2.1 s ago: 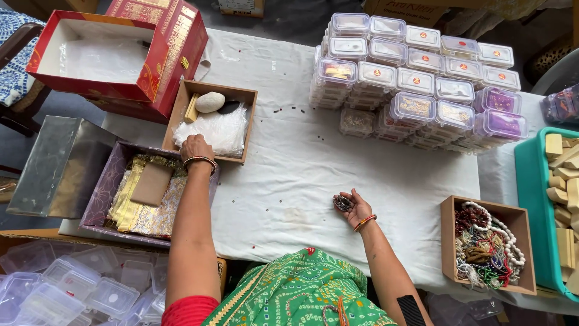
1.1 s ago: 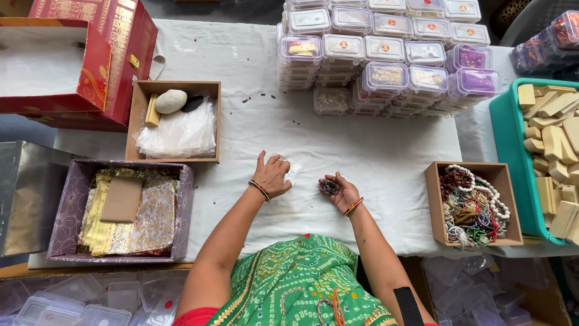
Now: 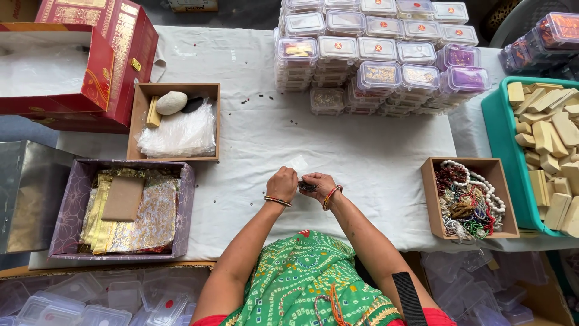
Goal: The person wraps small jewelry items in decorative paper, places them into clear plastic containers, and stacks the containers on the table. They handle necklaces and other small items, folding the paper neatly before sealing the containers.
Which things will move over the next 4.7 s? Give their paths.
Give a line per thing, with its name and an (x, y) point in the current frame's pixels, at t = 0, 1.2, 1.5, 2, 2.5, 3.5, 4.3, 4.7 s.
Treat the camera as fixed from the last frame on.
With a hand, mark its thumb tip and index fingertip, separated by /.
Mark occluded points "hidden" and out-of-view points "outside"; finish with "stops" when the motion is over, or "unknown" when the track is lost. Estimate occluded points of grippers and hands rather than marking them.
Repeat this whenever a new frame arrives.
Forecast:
dark bead necklace: (307, 186) (299, 167) (299, 163) (307, 170) (302, 171) (331, 186) stops
small clear plastic bag: (298, 168) (298, 165) (299, 163) (311, 156) (307, 168) (329, 185) stops
gold patterned wrapping pouch: (147, 220) (147, 220) (147, 220) (147, 220) (147, 220) (151, 210) (146, 227) (110, 187)
left hand: (295, 173)/(294, 175) (297, 170)/(301, 160) (292, 164)/(299, 158) (307, 161)/(307, 160) (301, 160)/(302, 160) (171, 192)/(155, 186) (145, 216)/(138, 210) (111, 197)/(103, 185)
right hand: (305, 176)/(304, 177) (328, 150)/(308, 163) (310, 167)/(313, 147) (314, 159)/(315, 149) (307, 180)/(306, 163) (328, 181)/(331, 180) (332, 179)/(335, 176) (333, 179)/(335, 176)

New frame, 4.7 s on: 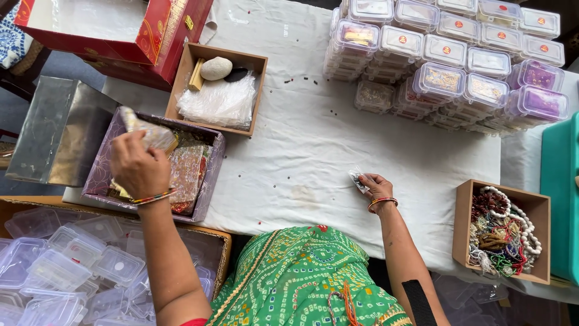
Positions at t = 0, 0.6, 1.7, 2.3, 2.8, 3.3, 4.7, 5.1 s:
small clear plastic bag: (359, 182) (361, 182) (332, 181) hidden hidden hidden hidden hidden
gold patterned wrapping pouch: (147, 138) (317, 150) (322, 161) (326, 159) (325, 156) (327, 149) (325, 155) (327, 148)
left hand: (147, 148)/(142, 134) (298, 143)/(312, 124) (317, 160)/(320, 159) (331, 181)/(343, 161) (322, 177)/(334, 157) (331, 181)/(345, 173) (315, 179)/(320, 173) (322, 180)/(323, 174)
right hand: (361, 176)/(363, 174) (363, 177)/(366, 175) (333, 182)/(341, 180) (341, 165)/(347, 165) (328, 177)/(328, 167) (313, 164)/(315, 148) (316, 178)/(320, 161) (330, 174)/(330, 163)

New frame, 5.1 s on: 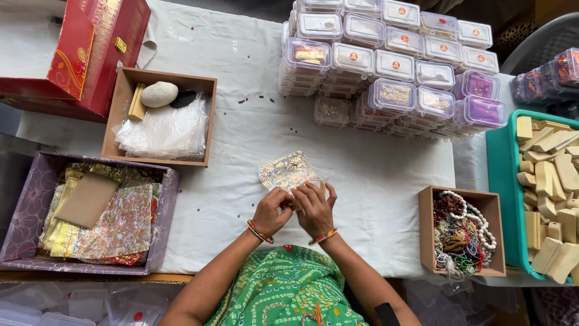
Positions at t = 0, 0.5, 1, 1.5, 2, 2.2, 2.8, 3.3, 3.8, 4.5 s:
gold patterned wrapping pouch: (291, 176) (296, 180) (307, 191) (300, 188) (299, 199) (301, 203) (310, 206) (314, 197) (294, 191) (304, 188)
left hand: (290, 207)/(291, 201) (277, 192)/(280, 172) (285, 191)/(286, 178) (276, 187)/(278, 178) (271, 199)/(273, 199) (271, 206)/(276, 204) (281, 206)/(288, 196) (286, 206)/(296, 204) (296, 193)/(293, 183) (297, 191)/(300, 177)
right hand: (297, 202)/(296, 191) (305, 173)/(313, 165) (335, 178)/(333, 169) (323, 187)/(321, 181) (325, 197)/(322, 192) (325, 207)/(324, 197) (328, 204)/(339, 188) (332, 187)/(335, 175) (296, 203)/(299, 199) (298, 213)/(296, 207)

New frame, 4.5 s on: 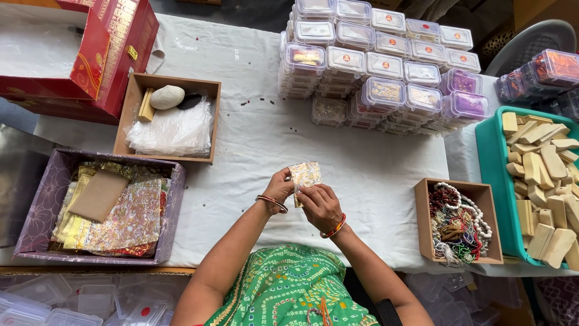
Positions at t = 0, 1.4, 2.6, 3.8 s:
left hand: (299, 183)/(302, 170) (299, 190)/(301, 186) (296, 181)/(292, 173) (301, 193)/(289, 166)
right hand: (301, 200)/(299, 194) (315, 176)/(315, 173) (312, 180)/(308, 178) (302, 184)/(296, 181)

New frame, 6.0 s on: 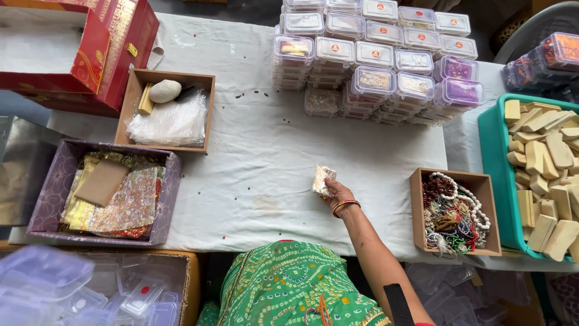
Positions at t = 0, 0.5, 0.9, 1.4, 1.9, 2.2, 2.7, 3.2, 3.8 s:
gold patterned wrapping pouch: (323, 180) (345, 183) (317, 182) (306, 189) (308, 188) (309, 188) (310, 188) (316, 191) (314, 193)
clear plastic container: hidden (305, 189) (310, 188) (311, 187) (309, 186) (310, 186) (310, 186) (316, 193) (314, 193)
right hand: (328, 178)/(326, 179) (349, 180)/(347, 179) (325, 186)/(324, 180) (309, 189)/(307, 181) (315, 192)/(314, 183) (314, 194)/(312, 183) (319, 190)/(342, 154) (326, 210)/(323, 190) (326, 201)/(326, 184)

